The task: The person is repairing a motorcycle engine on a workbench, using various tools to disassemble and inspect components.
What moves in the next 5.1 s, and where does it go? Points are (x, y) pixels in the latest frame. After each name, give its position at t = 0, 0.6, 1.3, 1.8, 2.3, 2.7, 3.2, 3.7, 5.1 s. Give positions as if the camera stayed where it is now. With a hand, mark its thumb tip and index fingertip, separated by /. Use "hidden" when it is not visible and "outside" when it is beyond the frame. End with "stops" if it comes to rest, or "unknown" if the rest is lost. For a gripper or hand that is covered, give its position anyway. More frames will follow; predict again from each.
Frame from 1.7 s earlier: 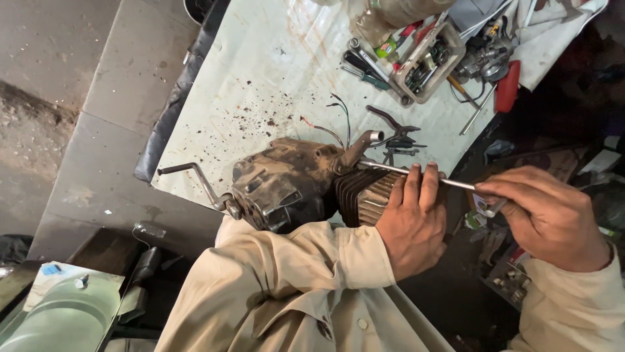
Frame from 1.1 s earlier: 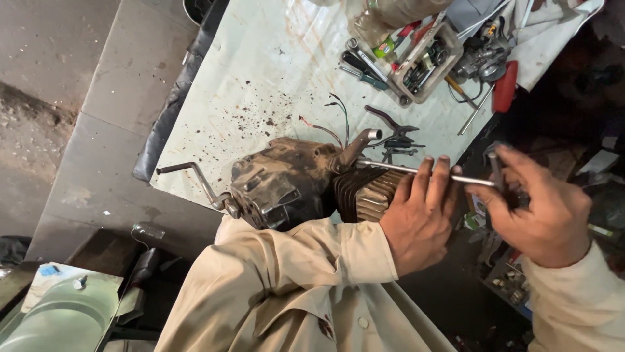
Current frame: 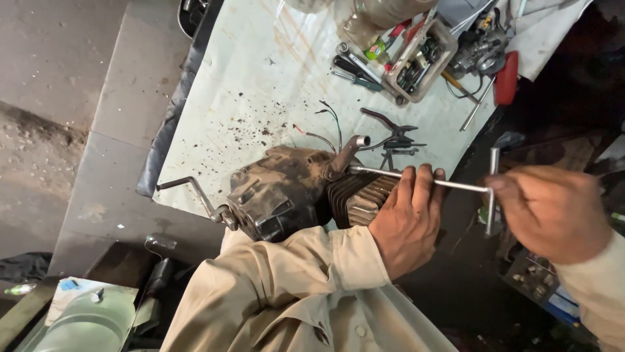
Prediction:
steel T-handle socket wrench: (435, 182) (429, 187) (421, 186) (424, 187) (428, 183) (427, 185) (422, 181) (418, 182) (425, 202)
left hand: (433, 227)/(436, 172) (430, 237)/(425, 178) (425, 245)/(424, 178) (424, 223)/(419, 177) (429, 231)/(417, 181) (424, 226)/(417, 175) (422, 230)/(414, 183) (433, 230)/(415, 178) (434, 261)/(439, 198)
right hand: (498, 191)/(507, 200) (502, 214)/(498, 186) (472, 211)/(495, 201) (490, 222)/(481, 184) (508, 210)/(503, 184) (480, 192)/(488, 214) (471, 204)/(485, 188) (482, 194)/(448, 179) (480, 226)/(455, 197)

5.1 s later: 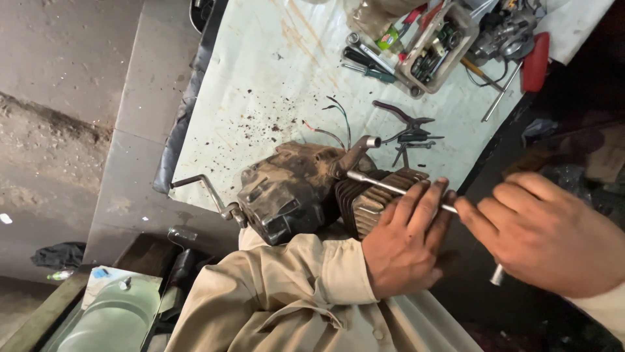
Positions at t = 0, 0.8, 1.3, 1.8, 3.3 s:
steel T-handle socket wrench: (435, 202) (434, 196) (440, 199) (443, 197) (444, 215)
left hand: (441, 265)/(449, 200) (443, 252)/(438, 195) (438, 247)/(440, 204) (436, 236)/(437, 193) (442, 251)/(435, 214)
right hand: (493, 230)/(467, 198) (489, 212)/(463, 190) (543, 233)/(531, 213) (522, 227)/(526, 186) (478, 217)/(483, 189)

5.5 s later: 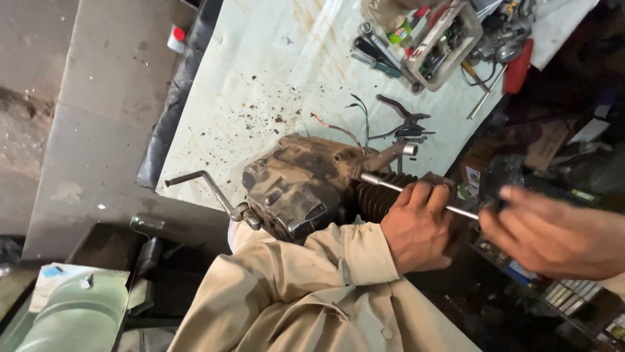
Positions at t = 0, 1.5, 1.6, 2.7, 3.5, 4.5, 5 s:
steel T-handle socket wrench: (452, 209) (450, 220) (452, 219) (452, 224) (452, 220) stops
dirty motorcycle engine: (330, 192) (330, 187) (330, 186) (333, 182) (328, 187) (326, 183) (324, 180)
left hand: (453, 245)/(441, 215) (455, 244)/(438, 228) (455, 242)/(440, 223) (463, 240)/(448, 229) (455, 251)/(438, 225) (456, 242)/(442, 223) (457, 236)/(444, 219)

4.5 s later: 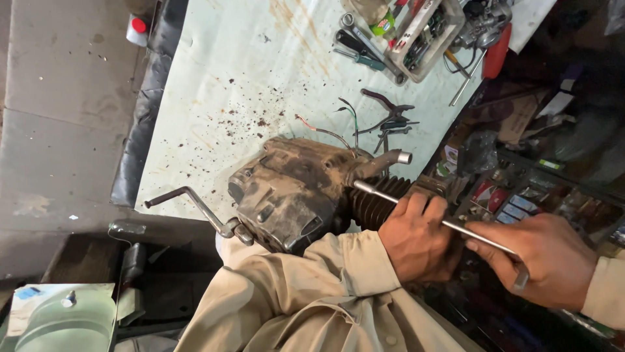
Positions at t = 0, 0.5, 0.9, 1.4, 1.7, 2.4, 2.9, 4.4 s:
steel T-handle socket wrench: (447, 224) (450, 224) (457, 223) (452, 223) (452, 227) (437, 214) (478, 238) (387, 140)
dirty motorcycle engine: (323, 198) (322, 195) (326, 199) (327, 190) (325, 190) (323, 191) (358, 215) (386, 235)
left hand: (456, 252)/(442, 232) (457, 246)/(444, 228) (459, 243)/(441, 224) (449, 258)/(440, 233) (453, 249)/(446, 236) (449, 235)/(439, 220) (484, 308)/(485, 291) (431, 265)/(433, 251)
right hand: (476, 251)/(466, 228) (482, 236)/(467, 246) (529, 243)/(517, 231) (516, 251)/(482, 230) (513, 259)/(481, 230) (465, 245)/(456, 224) (512, 280)/(501, 261) (389, 168)/(385, 160)

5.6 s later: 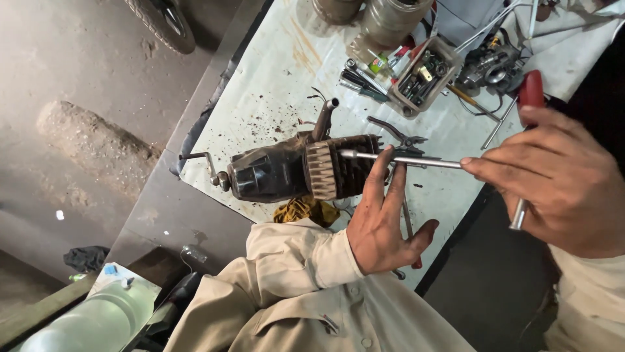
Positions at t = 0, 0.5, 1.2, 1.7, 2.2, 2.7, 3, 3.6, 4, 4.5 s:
steel T-handle socket wrench: (435, 162) (433, 146) (472, 170) (470, 165) (463, 160) (460, 171) (471, 175) (482, 188) (476, 184) (474, 188)
left hand: (431, 229)/(398, 162) (431, 219)/(398, 151) (468, 238)/(454, 164) (462, 229)/(444, 159) (460, 221)/(442, 156) (456, 216)/(441, 165) (489, 183)/(473, 152) (486, 174)/(464, 163) (485, 184)/(464, 170) (479, 189)/(464, 174)
right hand: (489, 182)/(471, 160) (486, 157)/(453, 137) (517, 198)/(500, 167) (534, 189)/(494, 164) (522, 171)/(491, 143) (481, 186)/(486, 176) (493, 190)/(497, 187) (569, 203)/(533, 215) (530, 209)/(505, 184) (505, 216)/(502, 197)

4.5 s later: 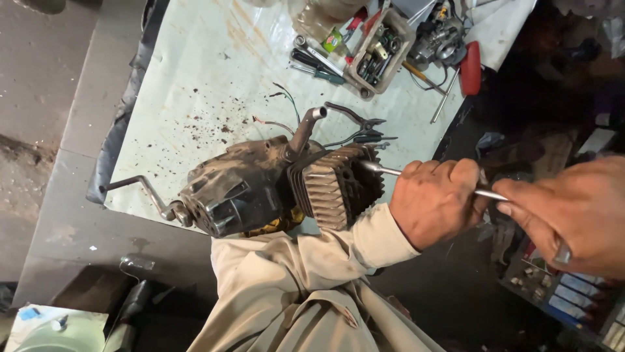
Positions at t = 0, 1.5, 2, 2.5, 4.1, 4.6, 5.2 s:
steel T-handle socket wrench: (474, 190) (478, 187) (482, 188) (476, 195) (475, 188) (479, 202) (470, 200)
left hand: (483, 194)/(468, 180) (459, 179)/(451, 175) (465, 187)/(456, 173) (456, 186)/(449, 179) (483, 179)/(475, 168) (466, 175)/(462, 182) (462, 194)/(456, 177)
right hand: (505, 216)/(496, 192) (576, 216)/(569, 209) (531, 189)/(529, 207) (566, 189)/(545, 185) (594, 193)/(571, 186) (498, 205)/(502, 216) (537, 208)/(509, 195)

